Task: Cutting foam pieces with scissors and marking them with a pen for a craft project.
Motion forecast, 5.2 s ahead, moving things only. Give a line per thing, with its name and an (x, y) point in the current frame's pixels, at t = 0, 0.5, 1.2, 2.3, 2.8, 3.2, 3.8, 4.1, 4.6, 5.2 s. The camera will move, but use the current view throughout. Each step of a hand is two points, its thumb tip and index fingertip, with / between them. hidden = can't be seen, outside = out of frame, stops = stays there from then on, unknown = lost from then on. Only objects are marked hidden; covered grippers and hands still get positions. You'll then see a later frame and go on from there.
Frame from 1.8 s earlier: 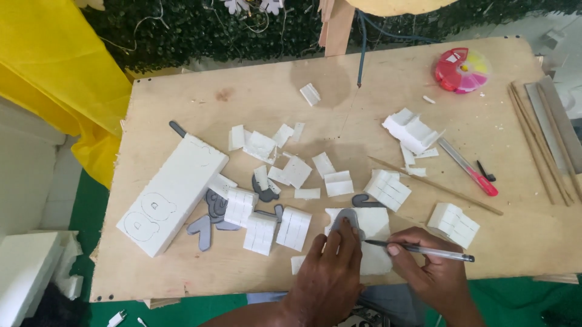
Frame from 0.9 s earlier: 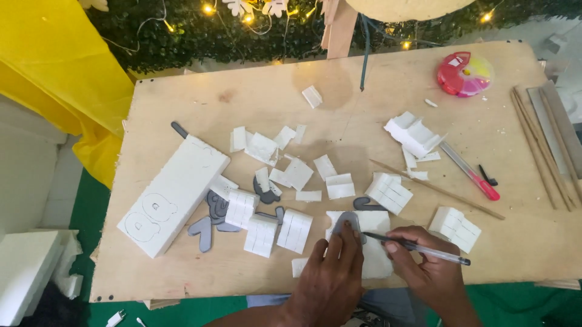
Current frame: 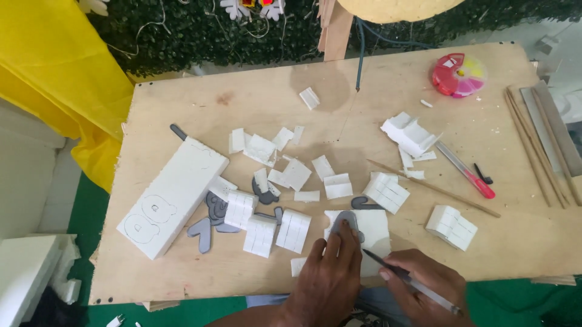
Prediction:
black ballpoint pen with clear barrel: (412, 282) (416, 267) (402, 289) (411, 257) (416, 253) (442, 265) (412, 279) (411, 278) (419, 266) (415, 274)
left hand: (354, 263)/(355, 233) (353, 264)/(355, 233) (349, 260)/(351, 230) (354, 286)/(353, 232) (347, 288)/(354, 247) (340, 280)/(354, 248) (341, 281)/(355, 252) (343, 287)/(356, 252) (340, 287)/(355, 253) (343, 299)/(356, 252)
right hand: (385, 276)/(388, 265) (390, 265)/(392, 254) (377, 281)/(382, 268) (389, 262)/(387, 265) (395, 256)/(389, 261) (411, 264)/(410, 258) (379, 276)/(386, 265) (380, 275)/(383, 265) (392, 264)/(394, 258) (385, 272)/(390, 263)

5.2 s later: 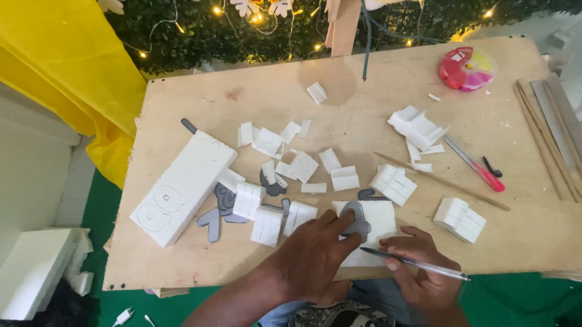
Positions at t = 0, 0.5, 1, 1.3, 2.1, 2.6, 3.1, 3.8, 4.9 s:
black ballpoint pen with clear barrel: (415, 263) (403, 270) (399, 268) (397, 272) (417, 246) (398, 237) (390, 234) (416, 274) (397, 265)
left hand: (343, 286)/(356, 240) (341, 285)/(352, 242) (341, 283)/(351, 241) (340, 285)/(350, 243) (343, 268)/(355, 235) (337, 265)/(355, 236) (340, 236)/(351, 230) (340, 275)/(356, 236) (339, 269)/(354, 231)
right hand: (385, 262)/(390, 253) (370, 261)/(377, 252) (367, 261)/(372, 251) (365, 260)/(372, 252) (393, 243)/(390, 224) (382, 234)/(380, 221) (382, 235)/(381, 225) (388, 264)/(384, 252) (367, 258)/(372, 245)

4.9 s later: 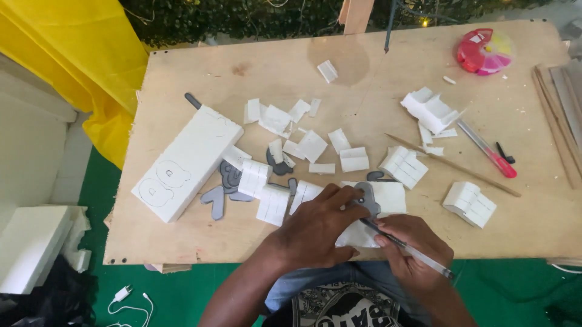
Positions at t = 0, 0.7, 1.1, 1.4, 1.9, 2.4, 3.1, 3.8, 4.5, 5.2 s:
black ballpoint pen with clear barrel: (407, 248) (411, 247) (417, 245) (467, 242) (456, 237) (422, 216) (388, 197) (386, 199) (438, 256) (403, 253)
left hand: (348, 250)/(364, 213) (347, 249)/(364, 216) (348, 249)/(366, 216) (351, 250)/(366, 216) (377, 264)/(370, 225) (381, 266)/(366, 230) (362, 264)/(364, 223) (344, 244)/(364, 219) (328, 243)/(360, 222) (328, 244)/(361, 223)
right hand: (376, 240)/(382, 227) (380, 238)/(385, 229) (388, 239)/(389, 230) (436, 237)/(439, 230) (422, 233)/(424, 224) (404, 209)/(397, 191) (377, 204)/(371, 175) (377, 209)/(369, 177) (410, 255)/(405, 241) (374, 246)/(377, 236)

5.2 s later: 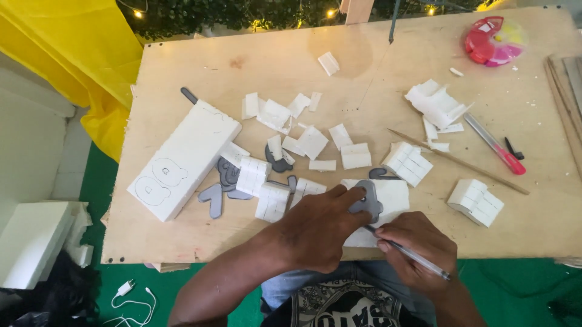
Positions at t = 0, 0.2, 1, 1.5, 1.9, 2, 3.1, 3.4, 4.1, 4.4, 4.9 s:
black ballpoint pen with clear barrel: (407, 252) (408, 252) (421, 256) (458, 222) (386, 188) (387, 187) (388, 184) (368, 184) (357, 190) (357, 186) (360, 177)
left hand: (330, 242)/(364, 220) (331, 240)/(364, 219) (332, 241)/(362, 219) (361, 249)/(367, 221) (365, 250)/(366, 226) (366, 250)/(367, 226) (378, 241)/(370, 221) (373, 237)/(370, 221) stops
right hand: (377, 244)/(380, 235) (380, 247)/(382, 235) (395, 248)/(399, 239) (426, 219)/(431, 206) (381, 199)/(367, 172) (381, 197)/(367, 172) (370, 199)/(361, 190) (358, 201)/(350, 203) (348, 208)/(346, 206) (350, 202)/(348, 202) (353, 195)/(348, 197)

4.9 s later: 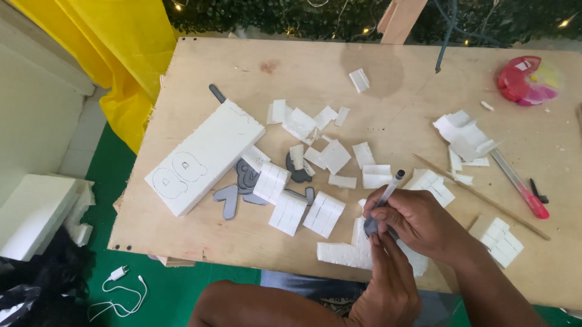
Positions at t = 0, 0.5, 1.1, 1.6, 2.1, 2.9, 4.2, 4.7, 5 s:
black ballpoint pen with clear barrel: (386, 196) (394, 189) (460, 206) (419, 209) (430, 199) (431, 199) (443, 244) (438, 244) (436, 244)
right hand: (376, 214)/(370, 215) (384, 207)/(375, 202) (435, 209)/(430, 199) (396, 219)/(392, 209) (405, 207)/(401, 197) (405, 207)/(402, 196) (413, 241)/(416, 231) (409, 237)/(415, 229) (407, 239)/(412, 231)

